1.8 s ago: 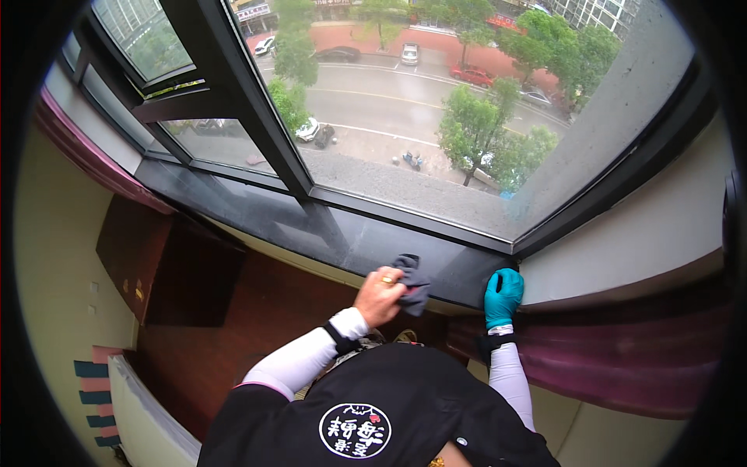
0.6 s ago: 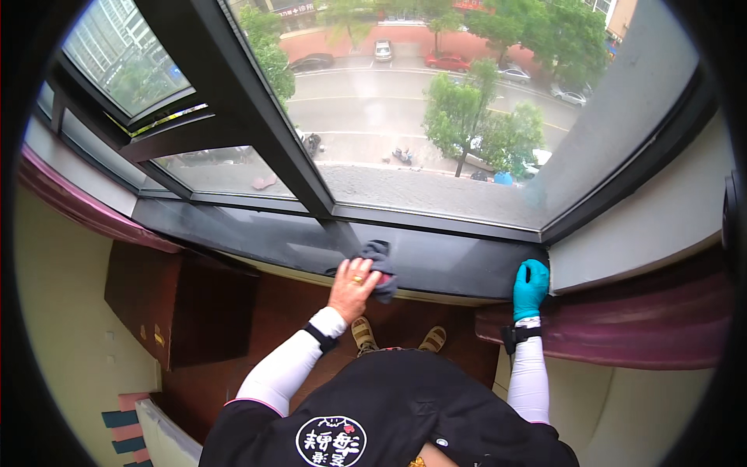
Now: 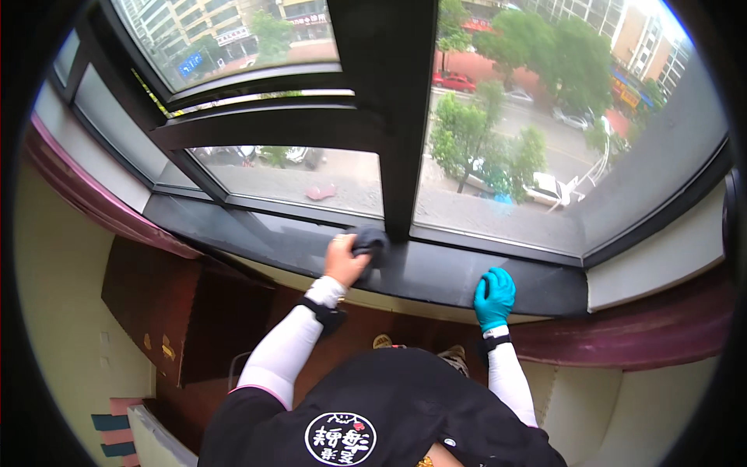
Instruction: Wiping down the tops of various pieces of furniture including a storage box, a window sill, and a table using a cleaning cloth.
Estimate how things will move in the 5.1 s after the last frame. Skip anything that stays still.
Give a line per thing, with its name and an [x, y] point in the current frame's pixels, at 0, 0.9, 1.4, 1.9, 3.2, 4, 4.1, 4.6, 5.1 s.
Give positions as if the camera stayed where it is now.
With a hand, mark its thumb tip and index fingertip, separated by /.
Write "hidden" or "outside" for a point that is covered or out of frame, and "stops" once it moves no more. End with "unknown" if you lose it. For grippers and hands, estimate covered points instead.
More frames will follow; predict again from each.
gray and pink cleaning cloth: [369, 249] [386, 233] [424, 109] [381, 248] [323, 270] [317, 290] [352, 300] [360, 234] [368, 146]
left hand: [369, 252]/[358, 242] [391, 244]/[397, 234] [423, 141]/[438, 118] [372, 256]/[381, 245] [327, 296]/[324, 277] [321, 292]/[314, 280] [344, 301]/[342, 290] [355, 237]/[351, 223] [375, 166]/[357, 150]

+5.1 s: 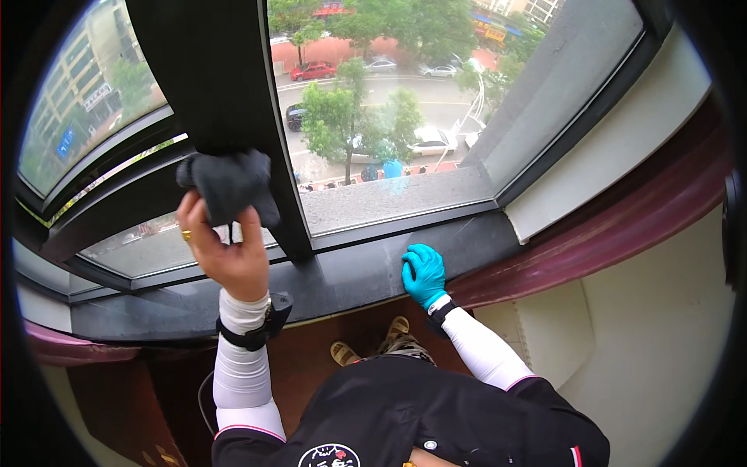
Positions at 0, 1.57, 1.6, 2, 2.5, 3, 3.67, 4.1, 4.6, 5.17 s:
gray and pink cleaning cloth: [230, 186] [275, 262] [274, 258] [200, 243] [198, 180] [56, 220] [81, 207] [89, 180] [144, 200] [123, 230]
left hand: [246, 204]/[220, 196] [266, 273]/[264, 259] [266, 268]/[262, 256] [201, 258]/[172, 262] [182, 178]/[156, 146] [53, 233]/[43, 211] [81, 225]/[68, 210] [90, 203]/[78, 182] [149, 222]/[137, 215] [134, 242]/[115, 238]
right hand: [407, 265]/[407, 258] [407, 265]/[407, 258] [407, 266]/[407, 258] [405, 270]/[407, 261] [369, 274]/[372, 256] [292, 260]/[324, 228] [294, 203]/[336, 180] [283, 199]/[325, 172] [281, 199]/[323, 177] [285, 198]/[320, 175]

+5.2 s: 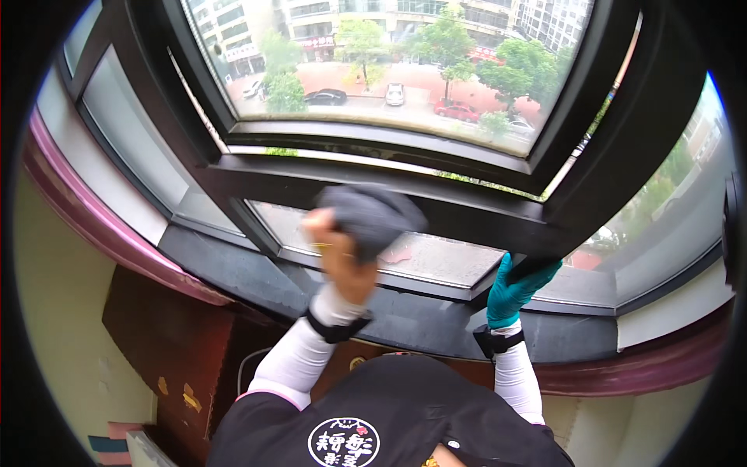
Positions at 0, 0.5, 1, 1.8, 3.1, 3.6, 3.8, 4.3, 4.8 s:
gray and pink cleaning cloth: [371, 218] [299, 200] [510, 236] [220, 199] [484, 279] [250, 218] [262, 220] [329, 280] [383, 293]
left hand: [375, 235]/[362, 222] [308, 201]/[275, 190] [508, 265]/[525, 247] [221, 203]/[203, 194] [477, 284]/[479, 267] [245, 222]/[232, 216] [264, 227]/[250, 217] [327, 288]/[327, 278] [383, 310]/[384, 292]

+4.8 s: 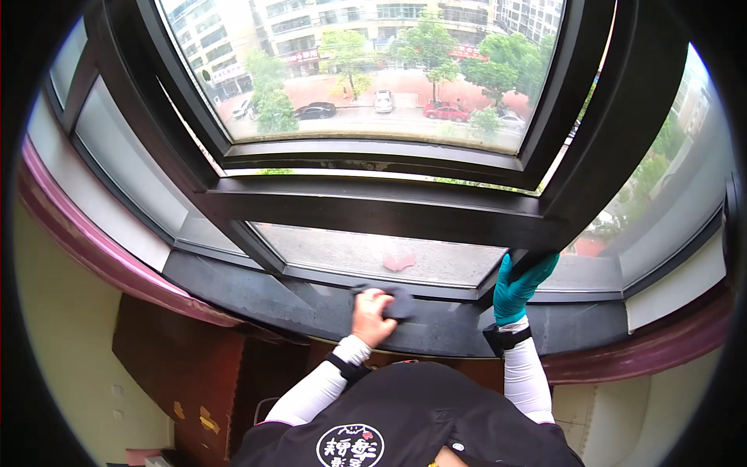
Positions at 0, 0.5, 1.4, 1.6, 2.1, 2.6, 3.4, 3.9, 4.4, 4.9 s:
gray and pink cleaning cloth: [389, 302] [407, 309] [474, 313] [355, 307] [499, 323] [381, 337] [404, 325] [241, 296] [257, 290] [240, 275]
left hand: [391, 318]/[391, 300] [352, 335]/[329, 299] [356, 347]/[337, 304] [356, 345]/[338, 303] [348, 343]/[334, 304] [341, 340]/[327, 300] [362, 357]/[351, 311] [256, 313]/[250, 302] [283, 307]/[280, 297] [248, 287]/[240, 275]
right hand: [506, 258]/[552, 252] [485, 300]/[499, 281] [469, 321]/[477, 314] [362, 323]/[365, 309] [510, 330]/[519, 322] [397, 350]/[402, 334] [407, 341]/[420, 329] [316, 327]/[316, 311] stops

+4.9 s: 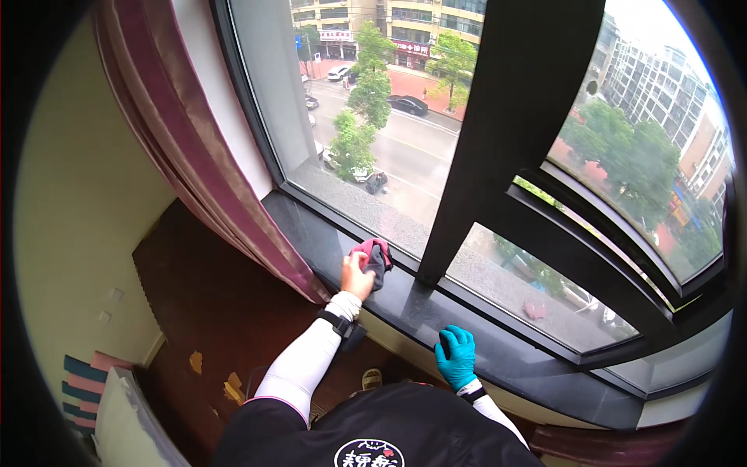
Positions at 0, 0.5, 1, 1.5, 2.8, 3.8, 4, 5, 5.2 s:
gray and pink cleaning cloth: [373, 260] [454, 259] [441, 295] [425, 206] [438, 115] [439, 208] [375, 103] [406, 263] [417, 280]
left hand: [369, 273]/[365, 257] [447, 260]/[441, 230] [423, 280]/[415, 263] [455, 248]/[459, 218] [465, 159]/[462, 88] [440, 244]/[456, 207] [394, 107]/[384, 57] [418, 278]/[391, 241] [418, 269]/[425, 260]
right hand: [438, 346]/[444, 334] [434, 347]/[439, 334] [437, 347]/[440, 336] [443, 345]/[444, 336] [400, 341]/[402, 309] [401, 341]/[403, 309] [401, 343]/[404, 311] [404, 345]/[408, 314] [398, 339]/[406, 309]

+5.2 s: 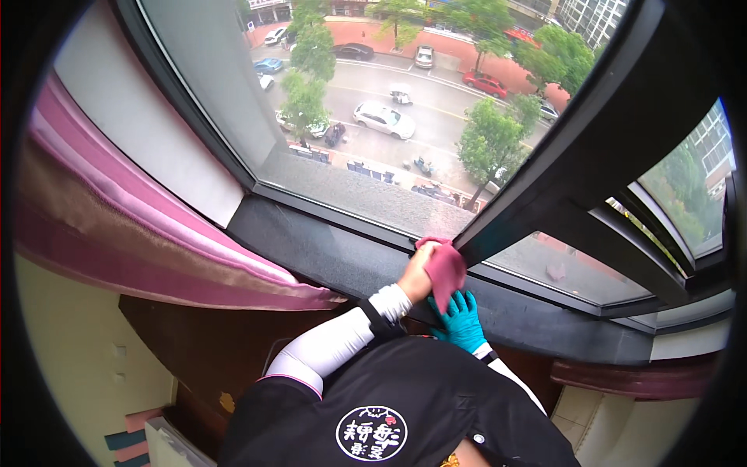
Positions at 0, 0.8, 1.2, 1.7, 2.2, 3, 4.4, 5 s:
gray and pink cleaning cloth: [444, 267] [351, 230] [338, 229] [365, 241] [304, 224] [250, 230] [377, 274] [323, 244]
left hand: [443, 257]/[446, 242] [373, 252]/[366, 231] [356, 245]/[339, 217] [388, 263]/[380, 250] [311, 243]/[305, 230] [252, 256]/[254, 239] [362, 292]/[370, 278] [339, 268]/[337, 259]

